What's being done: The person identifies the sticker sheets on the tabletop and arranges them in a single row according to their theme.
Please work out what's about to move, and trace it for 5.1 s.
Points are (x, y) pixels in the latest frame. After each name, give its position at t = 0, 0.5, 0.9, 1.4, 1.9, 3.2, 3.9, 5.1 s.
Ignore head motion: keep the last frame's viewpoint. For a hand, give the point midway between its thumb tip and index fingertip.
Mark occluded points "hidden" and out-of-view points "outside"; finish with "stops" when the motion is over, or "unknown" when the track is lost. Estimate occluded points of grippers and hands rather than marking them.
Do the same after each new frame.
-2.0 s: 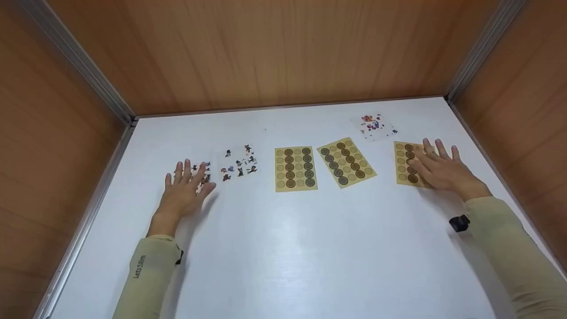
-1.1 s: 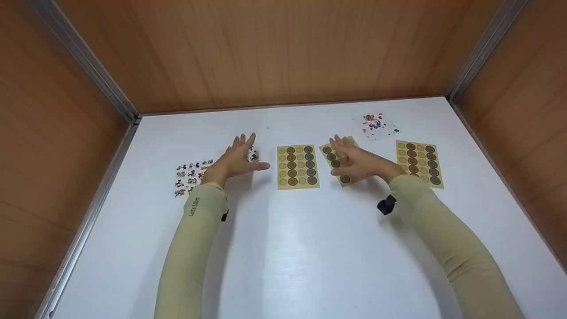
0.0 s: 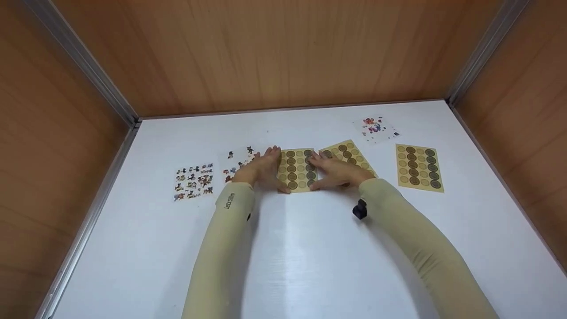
left hand: (282, 168) (283, 172) (282, 171) (283, 171) (284, 171) (284, 171) (287, 175) (287, 153)

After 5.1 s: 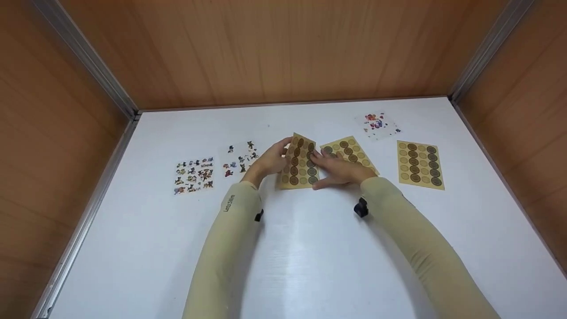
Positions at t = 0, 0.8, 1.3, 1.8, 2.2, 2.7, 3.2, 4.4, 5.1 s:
tan sheet of round stickers: (299, 163) (293, 158) (286, 166) (282, 173) (273, 179) (251, 197) (227, 211) (216, 221) (215, 220)
left hand: (288, 148) (277, 150) (269, 158) (264, 164) (254, 170) (235, 188) (216, 201) (204, 209) (202, 208)
right hand: (307, 171) (310, 145) (302, 159) (297, 166) (287, 173) (269, 184) (242, 198) (225, 214) (225, 214)

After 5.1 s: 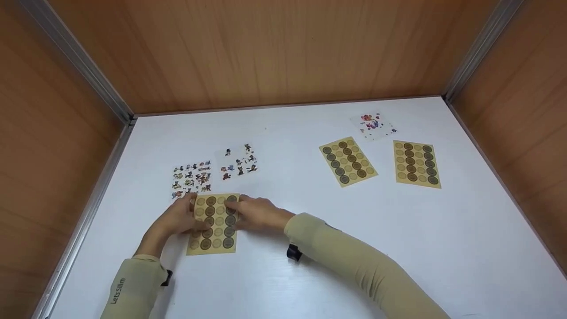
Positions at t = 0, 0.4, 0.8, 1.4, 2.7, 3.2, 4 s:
left hand: (201, 212) (199, 210) (199, 209) (198, 207) (196, 206) (209, 189) (306, 158)
right hand: (224, 217) (223, 219) (224, 219) (220, 216) (219, 213) (235, 203) (342, 153)

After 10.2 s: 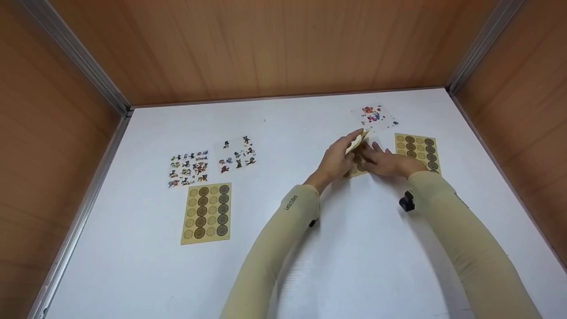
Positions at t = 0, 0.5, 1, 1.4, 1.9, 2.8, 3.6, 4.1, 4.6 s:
tan sheet of round stickers: (358, 154) (357, 154) (356, 154) (355, 154) (352, 156) (320, 170) (301, 179) (295, 180) (285, 184)
left hand: (354, 142) (350, 137) (349, 142) (347, 141) (334, 141) (296, 153) (276, 165) (270, 166) (260, 170)
right hand: (354, 154) (355, 154) (356, 154) (356, 154) (360, 148) (330, 159) (311, 166) (305, 167) (296, 170)

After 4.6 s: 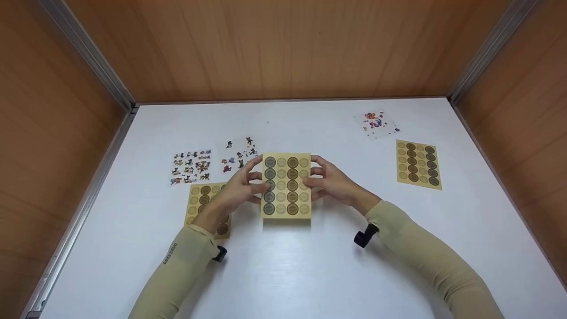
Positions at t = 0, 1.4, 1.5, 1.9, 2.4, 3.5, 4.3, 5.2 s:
tan sheet of round stickers: (287, 185) (264, 199) (264, 200) (265, 202) (264, 204) stops
left hand: (263, 171) (243, 187) (242, 188) (243, 190) (241, 192) (243, 207) (243, 206) (241, 196)
right hand: (298, 172) (275, 175) (275, 177) (272, 185) (265, 204) (266, 210) stops

